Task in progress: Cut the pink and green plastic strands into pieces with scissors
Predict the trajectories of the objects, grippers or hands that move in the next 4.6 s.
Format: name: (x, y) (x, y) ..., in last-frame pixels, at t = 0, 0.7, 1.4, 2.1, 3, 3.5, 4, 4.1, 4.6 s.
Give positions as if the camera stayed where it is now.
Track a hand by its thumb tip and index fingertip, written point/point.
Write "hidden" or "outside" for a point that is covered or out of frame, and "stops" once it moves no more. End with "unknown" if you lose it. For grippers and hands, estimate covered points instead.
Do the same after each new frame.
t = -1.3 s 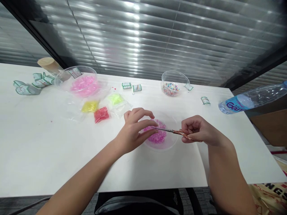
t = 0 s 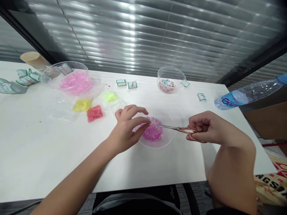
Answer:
rose-gold scissors: (181, 129) (162, 130) (161, 129) (170, 123) (174, 122) (173, 123) stops
left hand: (146, 124)/(149, 125) (147, 122)/(146, 123) (144, 120)/(149, 119) (146, 125)/(145, 120) (148, 125)/(149, 124) stops
right hand: (186, 138)/(197, 137) (173, 132)/(179, 132) (170, 130)/(177, 132) (183, 125)/(193, 124) (181, 129)/(194, 125) (180, 130)/(192, 128) (180, 129)/(193, 126) (180, 129)/(193, 126) (178, 129)/(189, 125)

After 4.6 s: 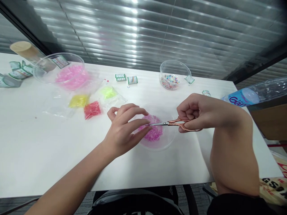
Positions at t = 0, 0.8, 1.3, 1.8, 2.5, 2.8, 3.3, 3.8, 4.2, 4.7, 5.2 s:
left hand: (149, 125)/(149, 124) (145, 122)/(146, 124) (145, 122)/(147, 123) (144, 121)/(148, 123) (150, 125)/(148, 122) (149, 123)/(148, 123) (148, 123)/(149, 122) (148, 123)/(149, 121) (148, 123)/(149, 122) (149, 125)/(150, 122) (150, 125)/(150, 123)
right hand: (181, 130)/(194, 126) (186, 128)/(199, 130) (181, 126)/(193, 130) (182, 125)/(193, 131) (188, 133)/(204, 135) (189, 134)/(208, 132) (186, 138)/(206, 130) (185, 141)/(205, 129) (183, 139)/(203, 129) (185, 137)/(200, 133) (184, 133)/(198, 130)

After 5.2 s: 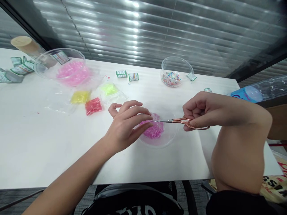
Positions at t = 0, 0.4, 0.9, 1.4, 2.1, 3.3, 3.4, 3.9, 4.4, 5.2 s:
rose-gold scissors: (176, 121) (172, 117) (160, 125) (166, 124) (171, 124) (168, 119) (168, 121) (171, 131) (175, 126) (172, 127)
small pinch of pink plastic strands: (152, 121) (148, 116) (146, 114) stops
left hand: (151, 121)/(151, 120) (143, 114)/(145, 117) (141, 112)/(143, 114) (141, 115)/(145, 115) (143, 114)/(147, 116) stops
right hand: (185, 129)/(199, 127) (181, 123)/(194, 124) (171, 127)/(178, 128) (176, 125)/(186, 130) (178, 127)/(193, 132) (178, 122)/(188, 126) (179, 123)/(187, 126) (182, 132)/(193, 136) (184, 129)/(195, 134) (181, 128)/(192, 133)

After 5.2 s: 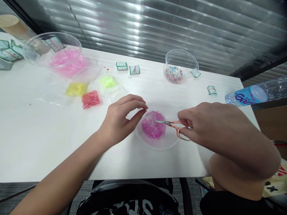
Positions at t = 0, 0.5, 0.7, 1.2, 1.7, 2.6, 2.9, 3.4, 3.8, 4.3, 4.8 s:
rose-gold scissors: (173, 124) (183, 121) (183, 125) (180, 124) (179, 125) (178, 123) (174, 114) (164, 120) (163, 121) (178, 116) (175, 119)
small pinch of pink plastic strands: (147, 109) (149, 113) (150, 115) (153, 120) (154, 123) (153, 119) (150, 114) (147, 112) (147, 113) (149, 115) (150, 118)
left hand: (145, 110)/(149, 110) (152, 122)/(149, 115) (152, 121)/(148, 116) (151, 122)/(151, 120) (153, 123)/(151, 121) (152, 122)/(151, 119) (148, 114)/(148, 117) (143, 112)/(146, 113) (142, 112)/(147, 114) (150, 118)/(144, 112) (148, 118)/(148, 118)
right hand: (183, 126)/(194, 132) (196, 130)/(211, 136) (194, 135)/(218, 139) (192, 137)/(212, 134) (190, 139)/(206, 137) (188, 133)/(208, 134) (184, 119)/(199, 122) (176, 123)/(185, 124) (174, 123)/(184, 125) (189, 127)/(206, 126) (183, 130)/(203, 125)

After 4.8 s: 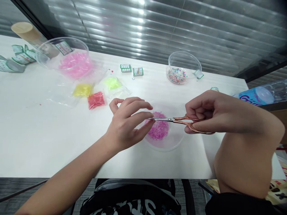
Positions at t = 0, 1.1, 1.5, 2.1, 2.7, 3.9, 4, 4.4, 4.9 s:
rose-gold scissors: (178, 120) (183, 122) (175, 131) (175, 126) (171, 130) (169, 131) (169, 131) (178, 129) (173, 135)
right hand: (186, 131)/(206, 127) (194, 129)/(211, 128) (187, 134)/(202, 135) (184, 130)/(198, 131) (182, 130)/(194, 133) (183, 130)/(190, 135) (183, 129)/(191, 135) (191, 131)/(205, 134) (187, 138)/(194, 144)

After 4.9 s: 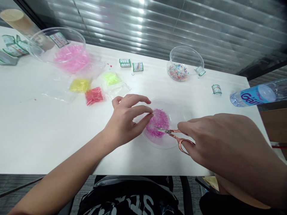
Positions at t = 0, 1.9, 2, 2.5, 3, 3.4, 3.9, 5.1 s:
rose-gold scissors: (173, 133) (200, 105) (201, 114) (165, 150) (158, 147) (159, 146) (159, 147) (189, 161)
small pinch of pink plastic strands: (153, 113) (153, 110) (152, 109) (161, 123) (164, 128) (164, 126) (163, 125) hidden
left hand: (150, 114)/(152, 115) (151, 113)/(152, 113) (150, 112)/(152, 112) (160, 124)/(159, 126) (163, 131)/(160, 133) (162, 127)/(158, 130) (162, 127)/(159, 128) (156, 115)/(160, 122)
right hand: (188, 136)/(195, 142) (201, 124)/(219, 127) (196, 132)/(210, 136) (151, 160)/(160, 161) (147, 156)/(157, 161) (150, 153)/(158, 160) (151, 153)/(157, 161) (185, 179)/(176, 164)

